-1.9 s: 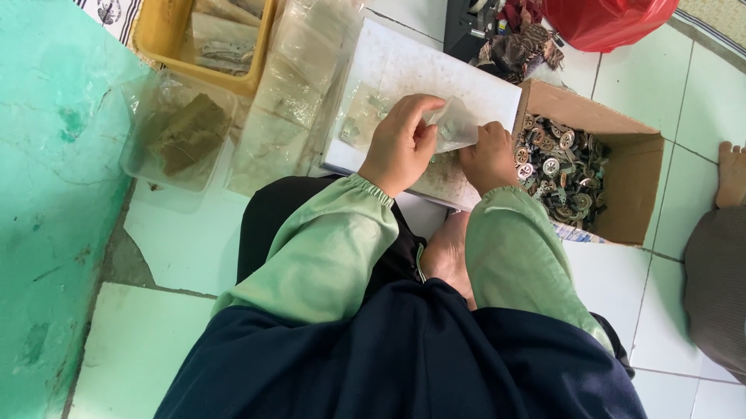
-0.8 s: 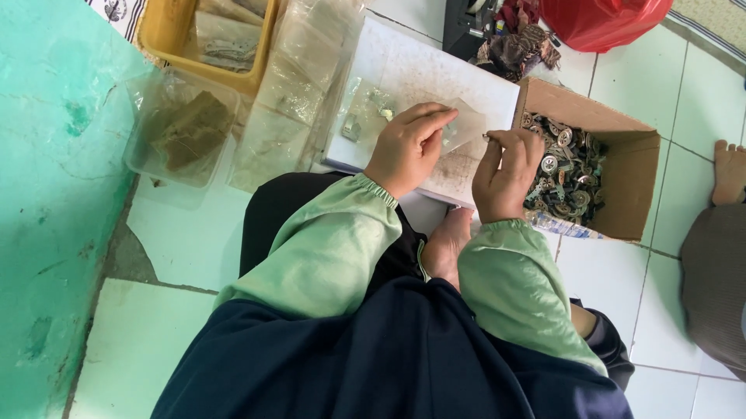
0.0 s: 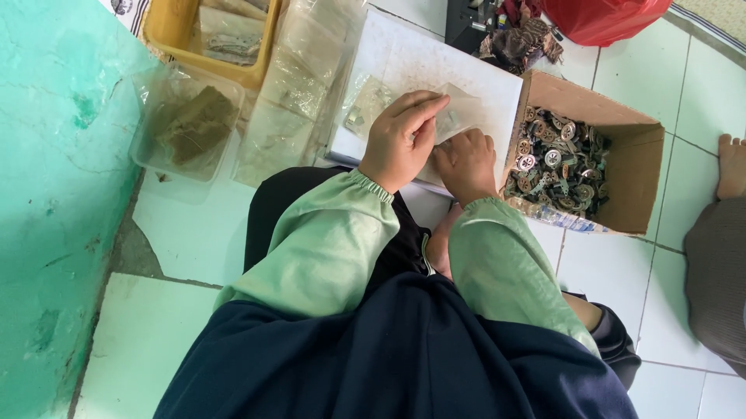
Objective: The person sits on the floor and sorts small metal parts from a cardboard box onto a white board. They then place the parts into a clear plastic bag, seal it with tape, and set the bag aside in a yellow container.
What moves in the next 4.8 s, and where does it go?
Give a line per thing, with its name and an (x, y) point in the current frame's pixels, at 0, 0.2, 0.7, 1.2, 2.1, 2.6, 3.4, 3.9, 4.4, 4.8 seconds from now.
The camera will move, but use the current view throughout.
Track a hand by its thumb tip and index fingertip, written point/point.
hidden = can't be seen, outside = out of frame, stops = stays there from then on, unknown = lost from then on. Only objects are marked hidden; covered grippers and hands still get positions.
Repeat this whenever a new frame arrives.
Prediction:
right hand: (439, 150)/(452, 143) (433, 148)/(449, 147) (437, 146)/(444, 149) (497, 112)/(487, 101) (448, 138)/(457, 135) (448, 139)/(458, 141) (472, 149)/(473, 136) (471, 141)/(480, 125) (507, 107)/(505, 95) (463, 123)/(463, 123)

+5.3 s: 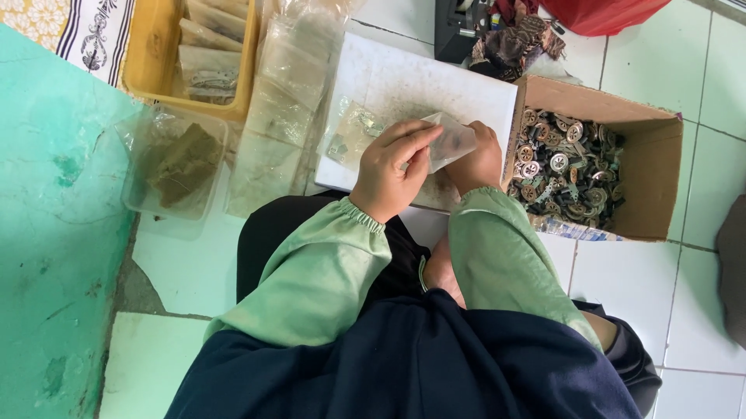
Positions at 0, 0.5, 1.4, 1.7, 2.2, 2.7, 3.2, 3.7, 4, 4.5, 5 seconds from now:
clear plastic bag: (446, 141) (445, 160) (406, 169) (416, 173) (429, 170) (434, 178) (425, 173) (440, 202) (470, 267) (518, 362) (526, 361)
small metal part: hidden hidden (429, 152) (453, 155) hidden hidden hidden hidden hidden hidden hidden
left hand: (424, 142)/(442, 127) (423, 159)/(441, 148) (371, 167)/(383, 145) (381, 170)/(394, 147) (396, 166)/(413, 145) (402, 174)/(419, 154) (393, 171)/(407, 148) (404, 199)/(426, 180) (446, 244)/(484, 246) (497, 372)/(519, 363) (510, 339)/(505, 340)
right hand: (456, 143)/(462, 140) (478, 154)/(472, 144) (435, 161)/(443, 157) (457, 158)/(457, 158) (482, 163)/(475, 155) (433, 156)/(432, 139) (437, 144)/(441, 139) (498, 206)/(475, 202) (534, 274)/(488, 270) (536, 361)/(534, 353) (578, 336)/(583, 333)

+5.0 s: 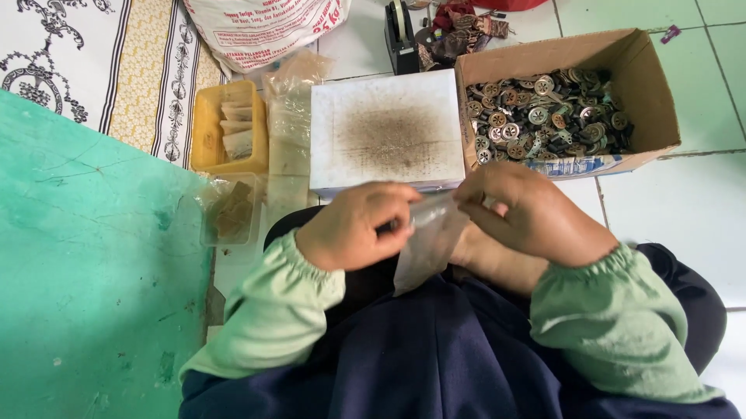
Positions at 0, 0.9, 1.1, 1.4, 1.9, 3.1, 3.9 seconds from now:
clear plastic bag: (427, 239) (426, 136) (428, 139) (427, 137) (428, 136) (429, 145) (432, 160)
left hand: (412, 226)/(402, 224) (402, 192)/(397, 172) (410, 198)/(402, 174) (408, 195)/(407, 190) (402, 201)/(404, 197) (388, 194)/(392, 184) (422, 219)/(431, 163)
right hand: (465, 207)/(460, 200) (449, 185)/(446, 183) (446, 190)/(444, 187) (433, 204)/(438, 187) (423, 176)/(422, 166) (452, 176)/(450, 162) (452, 183)/(450, 177)

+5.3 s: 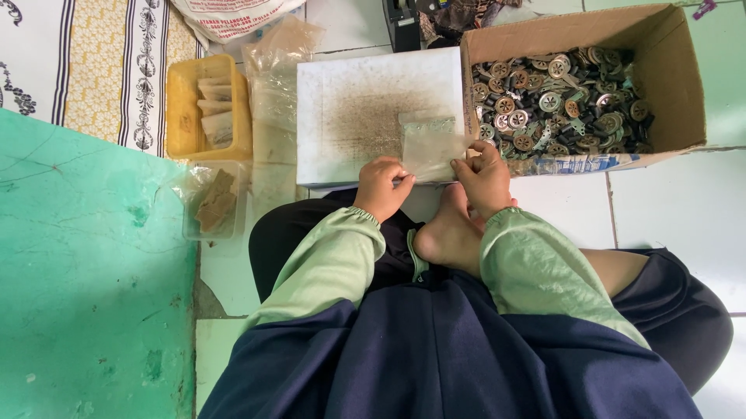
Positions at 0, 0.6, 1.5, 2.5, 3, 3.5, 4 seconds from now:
left hand: (411, 176)/(401, 181) (418, 193)/(423, 171) (424, 193)/(433, 164) (417, 188)/(433, 156) (418, 188)/(435, 158) (417, 184)/(418, 178) (418, 182)/(415, 180)
right hand: (460, 164)/(469, 147) (454, 175)/(466, 169) (455, 177)/(457, 159) (450, 187)/(437, 157) (453, 189)/(441, 157) (457, 184)/(446, 168) (460, 186)/(455, 176)

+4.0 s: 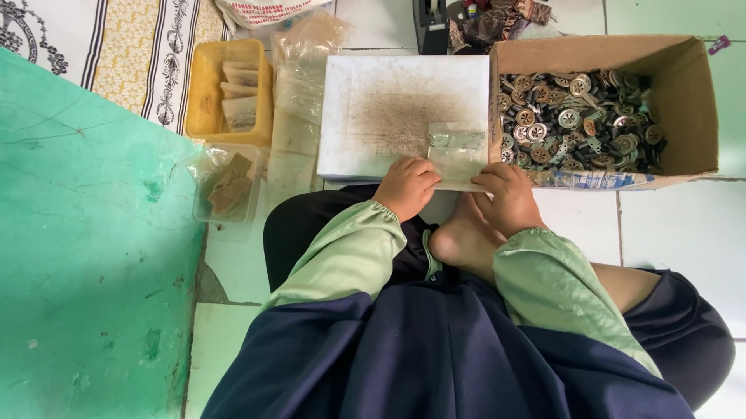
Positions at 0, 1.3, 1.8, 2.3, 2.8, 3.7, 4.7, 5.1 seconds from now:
clear plastic bag: (457, 154) (457, 150) (457, 151) (454, 152) (457, 159) (457, 155) (440, 125) (426, 116)
left hand: (437, 183)/(434, 180) (432, 170)/(434, 161) (436, 173)/(438, 171) (440, 179)/(439, 177) (443, 175)/(445, 165) (448, 174)/(451, 166) (432, 134)/(429, 135) (425, 125)/(419, 126)
right hand: (478, 190)/(473, 181) (482, 169)/(488, 178) (478, 174)/(489, 182) (463, 184)/(473, 166) (478, 176)/(477, 166) (478, 156)/(491, 143) (465, 63)/(469, 56) (450, 26)/(451, 28)

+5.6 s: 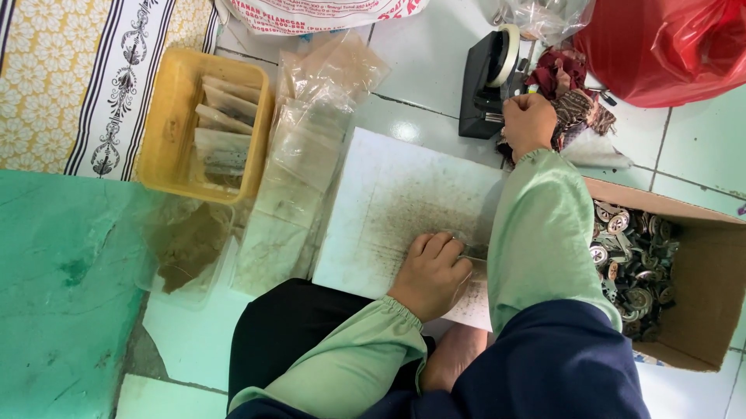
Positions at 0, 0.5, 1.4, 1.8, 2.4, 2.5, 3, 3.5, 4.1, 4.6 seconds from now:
clear plastic bag: (470, 250) (475, 253) (482, 265) (482, 259) (477, 243) (477, 243) (479, 241) (483, 246) (488, 253) (491, 253)
strip of clear tape: (501, 105) (508, 118) (539, 157) (486, 259) (486, 248) (486, 247) (486, 247) (488, 251) (496, 263) (498, 258)
left hand: (472, 268)/(462, 269) (469, 265)/(462, 267) (469, 270)/(467, 269) (470, 263)/(467, 267) (465, 261)/(460, 268) (465, 261)/(460, 269) (464, 260)/(462, 268) (466, 261)/(464, 265) (467, 267)/(476, 264) (468, 266)/(486, 257)
right hand: (511, 104)/(506, 108) (505, 127)/(522, 122) (538, 161)/(555, 156) (505, 267)/(518, 266) (496, 255)/(508, 253) (494, 255)/(509, 253) (490, 256)/(508, 250) (488, 260)/(514, 253) (504, 268)/(516, 266) (502, 265)/(507, 257)

